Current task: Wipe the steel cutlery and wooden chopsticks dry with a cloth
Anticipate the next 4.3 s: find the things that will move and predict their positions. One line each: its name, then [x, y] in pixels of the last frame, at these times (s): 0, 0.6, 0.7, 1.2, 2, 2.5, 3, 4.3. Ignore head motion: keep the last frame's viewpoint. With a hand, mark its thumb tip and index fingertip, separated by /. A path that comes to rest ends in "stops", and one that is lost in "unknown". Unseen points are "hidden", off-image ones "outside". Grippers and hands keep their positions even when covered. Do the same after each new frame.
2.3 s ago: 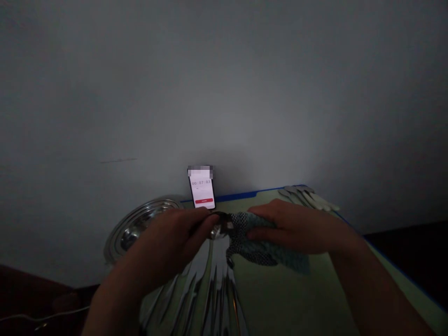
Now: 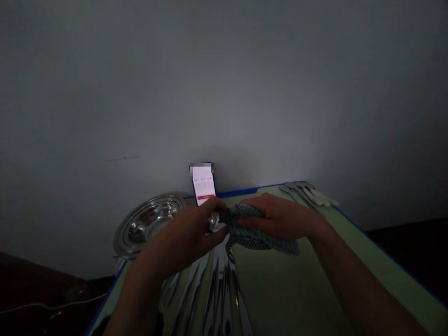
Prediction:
grey-green knitted cloth: [255, 232] [268, 236] [264, 234] [278, 225] [272, 237] [276, 237] [265, 244] [254, 220]
round-bowled steel spoon: [225, 219] [233, 224] [232, 223] [236, 217] [236, 231] [239, 228] [228, 231] [201, 196]
left hand: [226, 229]/[226, 214] [230, 235]/[231, 220] [230, 236]/[235, 220] [224, 228]/[219, 217] [223, 222]/[201, 256] [233, 243]/[221, 231] [242, 250]/[231, 228] [201, 188]/[211, 202]
right hand: [240, 224]/[237, 228] [248, 226]/[246, 231] [244, 228]/[245, 233] [259, 218]/[257, 223] [254, 229]/[254, 236] [256, 233]/[253, 238] [240, 237]/[244, 243] [244, 212]/[236, 213]

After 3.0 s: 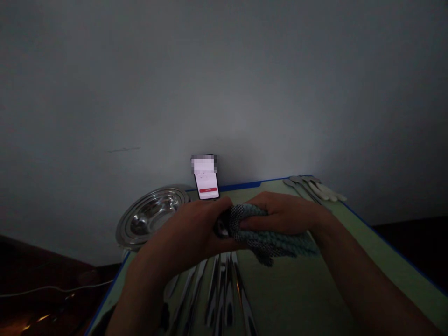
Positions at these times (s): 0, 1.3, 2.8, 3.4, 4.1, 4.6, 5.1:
grey-green knitted cloth: [266, 238] [255, 213] [251, 207] [251, 213] [256, 216] [254, 214] [264, 218]
round-bowled steel spoon: [228, 224] [200, 189] [222, 208] [220, 210] [222, 211] [222, 210] [226, 213]
left hand: [243, 243]/[231, 222] [200, 180]/[210, 195] [215, 215]/[209, 230] [218, 212]/[210, 228] [219, 214]/[209, 231] [217, 212]/[209, 227] [216, 218]/[209, 231]
right hand: [240, 231]/[245, 237] [245, 205]/[237, 207] [243, 198]/[238, 198] [242, 207]/[235, 201] [239, 211]/[236, 205] [239, 204]/[233, 203] [258, 215]/[243, 209]

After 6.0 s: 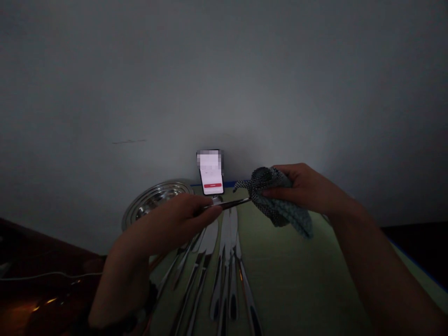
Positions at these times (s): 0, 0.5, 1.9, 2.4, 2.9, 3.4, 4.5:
grey-green knitted cloth: [277, 201] [269, 224] [260, 225] [280, 215] [273, 212] [261, 203] [266, 215]
round-bowled steel spoon: [234, 203] [232, 212] [231, 213] [230, 204] [235, 200] [234, 198] [233, 202]
left hand: [223, 211]/[207, 228] [232, 213]/[219, 229] [233, 213]/[223, 227] [199, 204]/[189, 221] [240, 213]/[228, 230] [233, 204]/[217, 222] [231, 209]/[215, 224]
right hand: [262, 195]/[260, 191] [251, 219]/[250, 223] [247, 222]/[244, 222] [262, 210]/[254, 207] [253, 199]/[256, 201] [245, 186]/[242, 188] [251, 203]/[250, 204]

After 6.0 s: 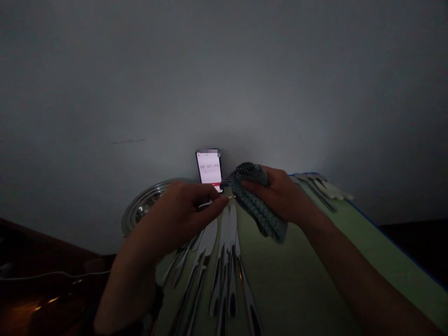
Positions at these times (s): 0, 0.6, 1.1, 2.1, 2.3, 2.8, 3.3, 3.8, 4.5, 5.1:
grey-green knitted cloth: [256, 200] [255, 196] [255, 198] [260, 235] [263, 230] [274, 170] [261, 177] [240, 223] [255, 222] [249, 215]
round-bowled steel spoon: [230, 197] [229, 194] [229, 195] [211, 212] [218, 211] [249, 192] [262, 172] [219, 193] [222, 192] [229, 190]
left hand: [227, 203]/[214, 219] [225, 195]/[214, 216] [223, 193]/[207, 216] [203, 173]/[197, 200] [210, 183]/[202, 207] [237, 212]/[235, 234] [244, 219]/[237, 238] [219, 184]/[204, 207] [215, 176]/[214, 191] [223, 179]/[215, 202]
right hand: [240, 182]/[241, 186] [244, 171]/[245, 180] [243, 173]/[240, 181] [235, 227]/[227, 225] [240, 221]/[233, 217] [275, 149]/[267, 157] [263, 156]/[254, 170] [222, 210]/[229, 220] [236, 204]/[241, 217] [229, 200]/[236, 212]

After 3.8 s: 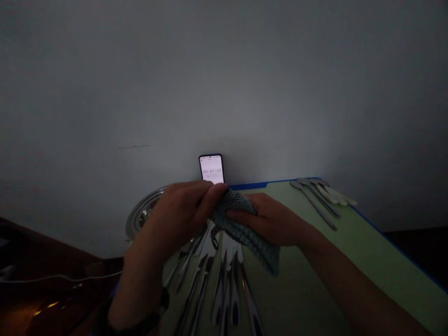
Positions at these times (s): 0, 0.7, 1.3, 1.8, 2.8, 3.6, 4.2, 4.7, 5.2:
grey-green knitted cloth: [244, 228] [259, 227] [251, 222] [267, 191] [272, 204] [242, 214] stops
round-bowled steel spoon: [224, 198] [226, 197] [233, 194] [272, 214] [238, 202] [219, 175] [326, 197] [340, 191] [321, 185]
left hand: [224, 190]/[209, 212] [219, 181]/[218, 196] [227, 184]/[220, 206] [228, 184]/[220, 219] [222, 210]/[208, 230] [199, 192]/[183, 215] [300, 210]/[307, 240] [309, 202]/[305, 198] [309, 193]/[306, 183]
right hand: [227, 215]/[233, 225] [240, 209]/[245, 221] [233, 205]/[240, 217] [254, 173]/[255, 177] [255, 181]/[260, 192] [246, 204]/[238, 185] [328, 195]/[316, 207] [333, 181]/[332, 192] [318, 179]/[318, 188]

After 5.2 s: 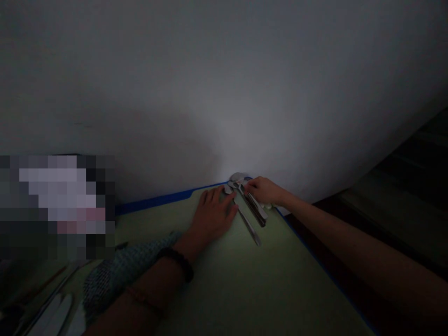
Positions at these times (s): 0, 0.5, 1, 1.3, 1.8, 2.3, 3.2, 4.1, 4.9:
left hand: [237, 207]/[235, 193] [239, 210]/[234, 193] [239, 210]/[234, 194] [240, 207]/[234, 188] [239, 206]/[234, 187] [236, 203]/[229, 187] [234, 202]/[229, 187] [235, 202]/[229, 187] [234, 202]/[224, 187]
right hand: [246, 187]/[247, 197] [244, 188]/[244, 196] [246, 184]/[248, 195] [252, 180]/[253, 187] [253, 189]/[254, 196] [244, 191]/[245, 197] [242, 194]/[241, 195] [247, 199]/[246, 198] [248, 196]/[246, 197]

